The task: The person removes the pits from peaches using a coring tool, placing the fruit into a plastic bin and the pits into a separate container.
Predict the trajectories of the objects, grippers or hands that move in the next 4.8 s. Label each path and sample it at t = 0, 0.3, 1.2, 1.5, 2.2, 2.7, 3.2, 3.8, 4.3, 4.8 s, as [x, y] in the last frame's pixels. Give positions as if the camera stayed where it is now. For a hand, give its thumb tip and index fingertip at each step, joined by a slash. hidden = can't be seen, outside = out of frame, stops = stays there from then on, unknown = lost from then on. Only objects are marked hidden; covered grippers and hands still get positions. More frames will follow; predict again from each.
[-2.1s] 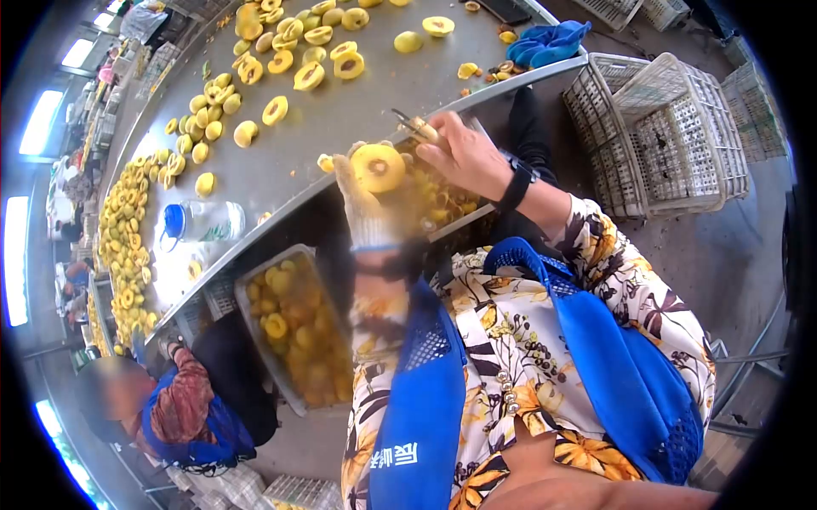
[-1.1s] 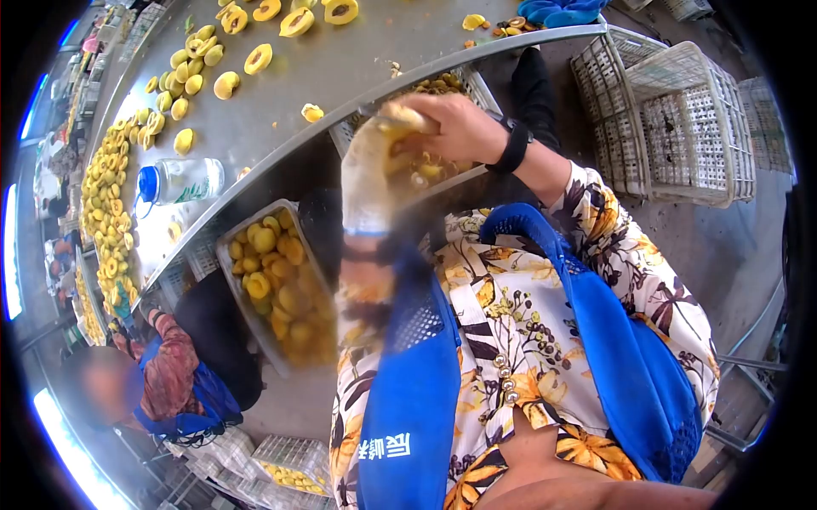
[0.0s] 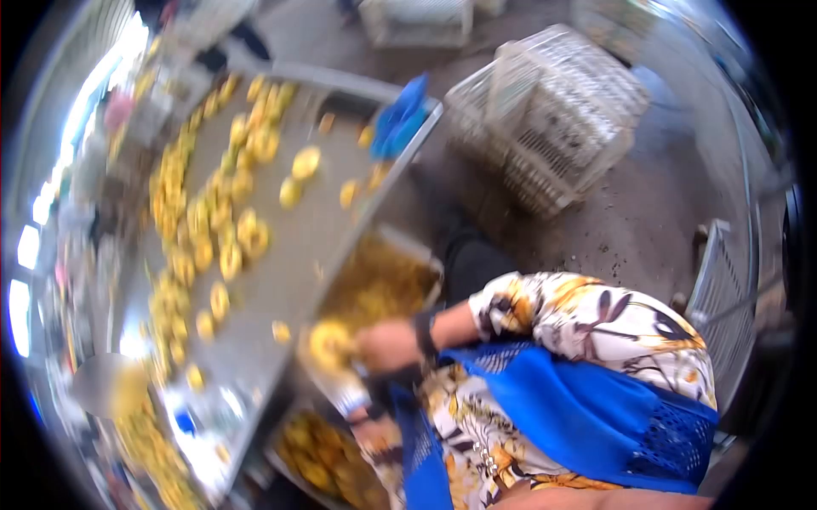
wooden-handled coring tool: [350, 346] [350, 338] [366, 342] [349, 355] [338, 364] [334, 363] [340, 364] [321, 358] [361, 333] [358, 309]
yellow peach half: [329, 344] [335, 330] [346, 329] [331, 345] [318, 357] [315, 350] [324, 345] [306, 354] [306, 477] hidden
left hand: [309, 341]/[329, 331] [309, 322]/[324, 309] [309, 331]/[324, 324] [303, 352]/[322, 343] [289, 353]/[306, 341] [285, 347]/[300, 339] [295, 339]/[311, 333] [282, 360]/[301, 340] [290, 472]/[290, 471] [305, 266]/[294, 268]
right hand: [368, 364]/[369, 360] [372, 355]/[367, 348] [379, 359]/[379, 354] [376, 388]/[377, 383] [358, 378]/[353, 369] [357, 376]/[353, 369] [355, 382]/[354, 376] [340, 377]/[333, 376] [372, 346]/[373, 332] [365, 329]/[358, 311]

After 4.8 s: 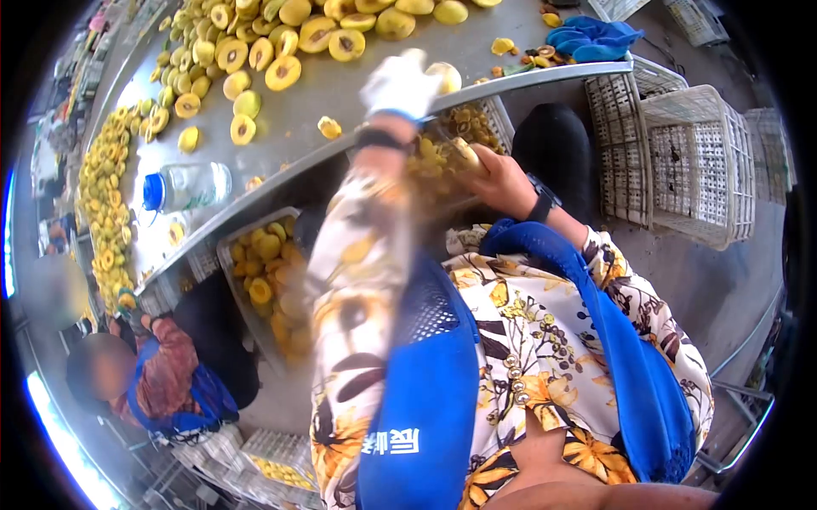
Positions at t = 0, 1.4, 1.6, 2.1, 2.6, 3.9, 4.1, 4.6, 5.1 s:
wooden-handled coring tool: [466, 153] [414, 169] [411, 169] [411, 183] [412, 180] [383, 141] [379, 162] [385, 183] [392, 190]
yellow peach half: [443, 79] [397, 155] [390, 157] [402, 156] [271, 201] hidden hidden hidden hidden
yellow peach half: [243, 129] [243, 129] [243, 129] [243, 129] [243, 129] [361, 156] [354, 152] [371, 160] [381, 161]
left hand: [436, 74]/[415, 67] [366, 126]/[397, 125] [362, 129]/[393, 128] [380, 133]/[394, 134] [250, 195]/[274, 179] [318, 160]/[348, 142] [312, 154]/[341, 136] [325, 141]/[361, 141] [347, 131]/[371, 138]
right hand: [460, 177]/[462, 155] [442, 191]/[442, 185] [433, 196]/[435, 186] [425, 218]/[424, 215] [417, 220]/[412, 213] [373, 162]/[378, 153] [389, 186]/[401, 168] [405, 206]/[408, 193] [408, 226]/[403, 223]

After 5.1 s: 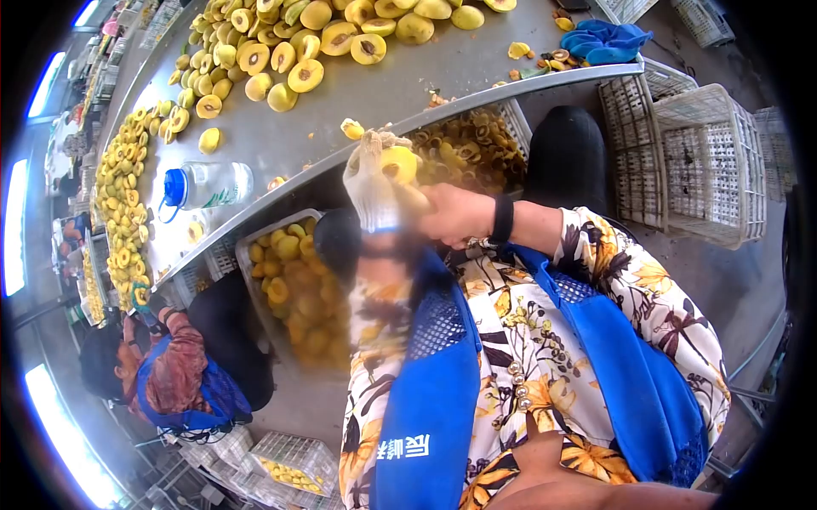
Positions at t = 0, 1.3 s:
wooden-handled coring tool: [407, 193] [408, 122]
yellow peach half: [305, 75] [361, 114]
left hand: [364, 135]/[386, 142] [360, 105]/[342, 106]
right hand: [422, 228]/[418, 225] [401, 150]/[405, 116]

